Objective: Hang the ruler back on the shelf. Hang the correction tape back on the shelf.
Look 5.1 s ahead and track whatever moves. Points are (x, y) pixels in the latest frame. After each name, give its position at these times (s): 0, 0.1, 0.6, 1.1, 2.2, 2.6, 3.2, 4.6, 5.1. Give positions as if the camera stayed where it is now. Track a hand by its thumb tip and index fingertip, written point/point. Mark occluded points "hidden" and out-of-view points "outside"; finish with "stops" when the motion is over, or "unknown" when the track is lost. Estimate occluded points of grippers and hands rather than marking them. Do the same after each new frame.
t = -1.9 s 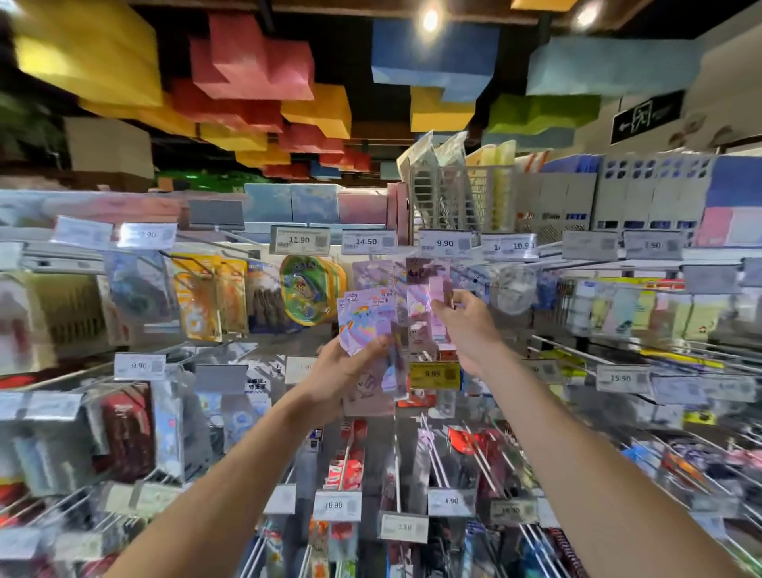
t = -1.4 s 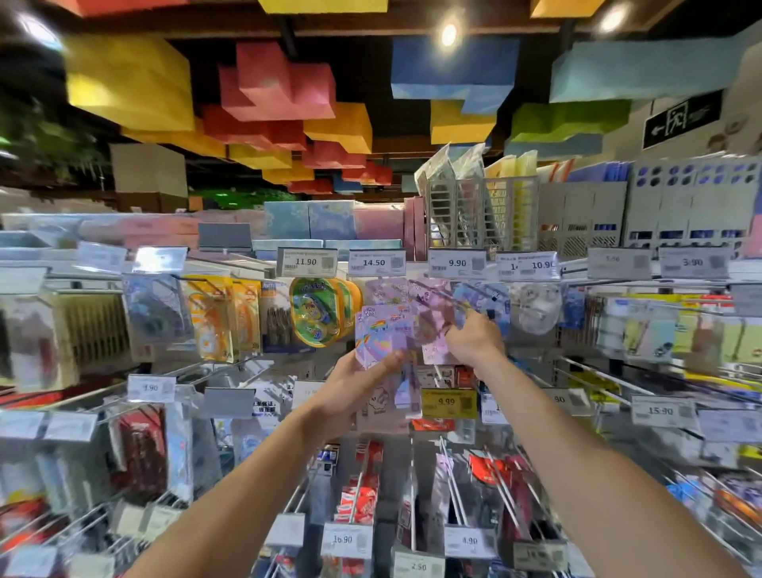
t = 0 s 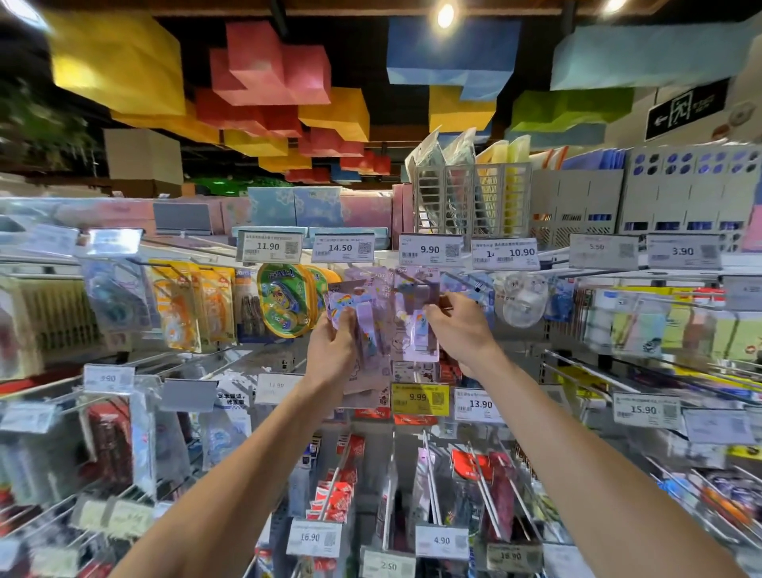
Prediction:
purple rainbow ruler pack: (360, 337) (357, 335) (380, 333) (401, 332) hidden hidden hidden hidden hidden
pink cartoon ruler pack: (363, 381) (361, 382) (366, 363) (370, 344) (411, 319) (411, 314) (394, 317) hidden hidden
left hand: (347, 298)/(348, 319) (344, 300)/(343, 322) (362, 302)/(362, 323) (363, 307)/(371, 319) (398, 304)/(401, 314) (405, 300)/(394, 318) (401, 358)/(391, 345) unknown
right hand: (429, 305)/(430, 315) (429, 308)/(430, 315) (412, 302)/(416, 323) (400, 320)/(408, 322) (430, 324)/(433, 326) (432, 322)/(437, 327) (437, 355)/(452, 342) unknown

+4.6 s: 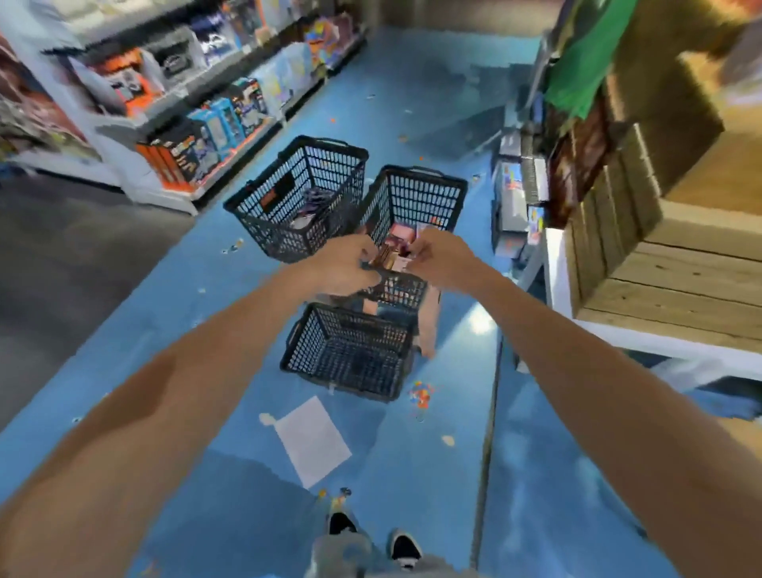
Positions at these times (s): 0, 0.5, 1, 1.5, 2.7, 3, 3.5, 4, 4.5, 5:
blue badge holder pack: hidden (296, 223) (296, 223) (296, 223) (298, 238) (296, 233) (298, 232) (297, 184) (297, 159) (294, 196)
left hand: (374, 280)/(370, 256) (377, 219)/(371, 213) (354, 168)/(350, 164) (298, 179)/(299, 178) (298, 237)/(293, 233) (296, 236)/(294, 233) (295, 232)/(296, 230) (288, 188)/(305, 195) (289, 163)/(307, 164) (290, 201)/(305, 198)
right hand: (409, 268)/(409, 265) (413, 213)/(418, 211) (377, 167)/(380, 168) (310, 178)/(315, 180) (292, 230)/(324, 257) (290, 226)/(325, 245) (291, 228)/(330, 241) (286, 181)/(309, 190) (289, 162)/(306, 168) (291, 199)/(293, 199)

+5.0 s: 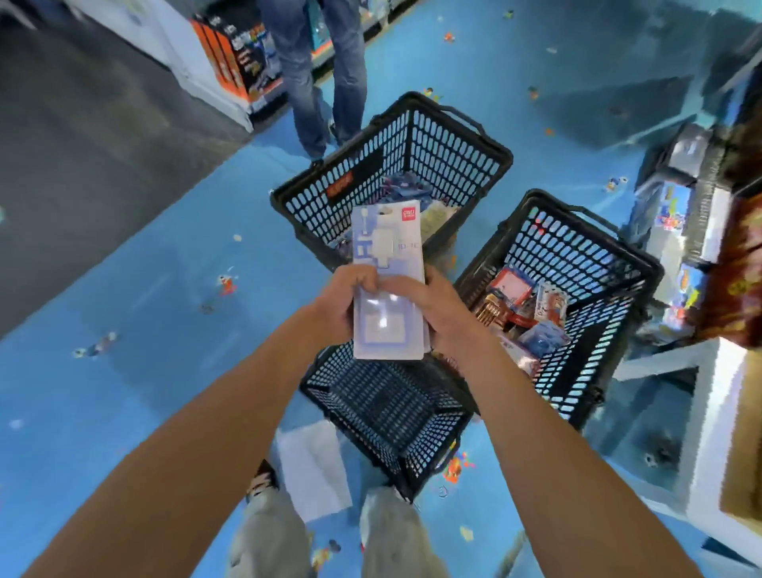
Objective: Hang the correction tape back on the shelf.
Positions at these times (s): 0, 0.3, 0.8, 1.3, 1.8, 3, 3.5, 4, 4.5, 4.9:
blue badge holder pack: (388, 280) (245, 410) outside hidden hidden hidden hidden hidden hidden hidden
left hand: (378, 288)/(405, 271) (241, 427)/(281, 387) outside unknown
right hand: (381, 282)/(384, 264) (236, 419)/(243, 394) outside unknown

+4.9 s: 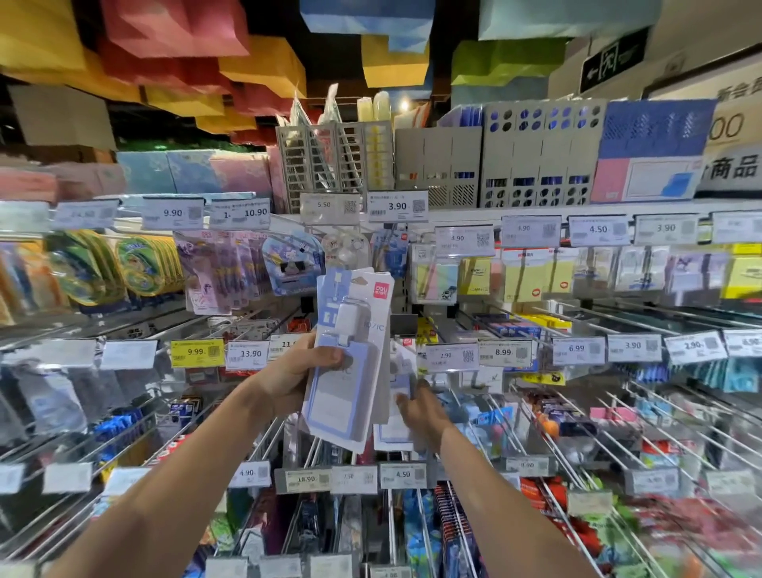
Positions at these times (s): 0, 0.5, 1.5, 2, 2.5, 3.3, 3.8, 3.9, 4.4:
blue badge holder pack: (346, 359) (354, 358) (434, 406) (403, 414) (399, 393) hidden hidden hidden hidden
blue badge holder pack: hidden hidden (349, 349) (342, 347) (344, 347) (368, 346) (421, 432) (415, 437) (411, 426)
blue badge holder pack: hidden hidden hidden hidden hidden hidden (330, 346) (328, 343) (344, 356)
left hand: (351, 366)/(366, 343) (365, 365)/(374, 345) (348, 319)/(368, 337) (334, 314)/(361, 340) (338, 313)/(365, 343) (340, 311)/(371, 333) (333, 306)/(350, 330) (330, 305)/(352, 332) (348, 316)/(362, 354)
right hand: (395, 393)/(400, 395) (425, 386)/(416, 401) (430, 428)/(435, 398) (400, 431)/(406, 408) (408, 393)/(407, 390) (359, 366)/(371, 347) (419, 452)/(426, 424) (415, 452)/(421, 423) (408, 437)/(419, 413)

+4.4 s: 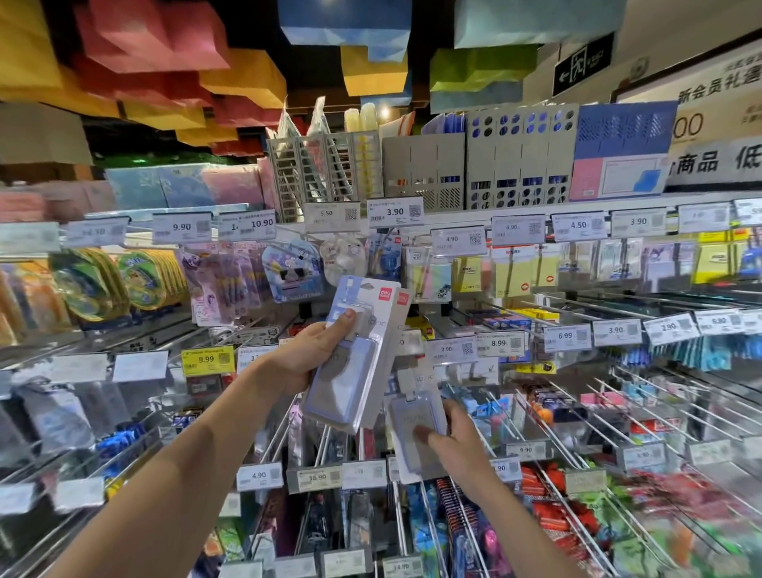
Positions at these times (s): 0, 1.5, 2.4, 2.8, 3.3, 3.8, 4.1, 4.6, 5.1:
blue badge holder pack: (417, 417) (403, 375) hidden hidden hidden hidden hidden hidden hidden
blue badge holder pack: (351, 354) (349, 343) (393, 351) (427, 415) (412, 404) (405, 395) (402, 400) (398, 392) hidden
left hand: (353, 317)/(368, 351) (346, 302)/(369, 329) (369, 353)/(377, 336) (367, 351)/(369, 345) (368, 351)/(369, 345) (358, 351)/(365, 336) stops
right hand: (415, 428)/(424, 405) (417, 392)/(417, 399) (386, 374)/(400, 351) (431, 436)/(434, 408) (415, 421)/(419, 398) (406, 419)/(410, 384) (402, 422)/(404, 395) (404, 401)/(408, 384) (393, 390)/(389, 393)

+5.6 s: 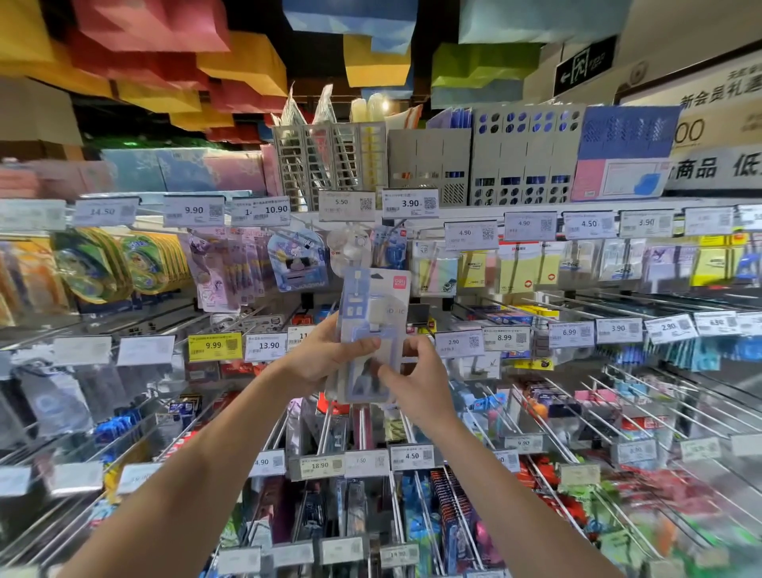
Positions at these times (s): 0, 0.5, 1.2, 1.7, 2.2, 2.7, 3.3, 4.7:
badge holder pack with portrait: (373, 337) (420, 405) (412, 392) (409, 375) hidden hidden hidden hidden
badge holder pack with portrait: hidden (368, 345) (369, 345) (369, 346) (379, 349) (415, 400) (405, 383) (392, 374)
white 15.90 price tag: hidden hidden hidden hidden hidden (405, 314) (405, 315) (402, 338)
left hand: (374, 343)/(377, 323) (360, 319)/(373, 316) (360, 317)/(370, 315) (359, 317)/(370, 319) (362, 313)/(374, 319) (366, 313)/(374, 322) (384, 355)/(371, 329) (356, 434)/(356, 408)
right hand: (376, 365)/(393, 349) (427, 434)/(435, 402) (412, 418)/(413, 396) (417, 389)/(425, 387) (383, 372)/(383, 352) (422, 422)/(421, 402) (403, 406)/(408, 389) (402, 444)/(410, 422)

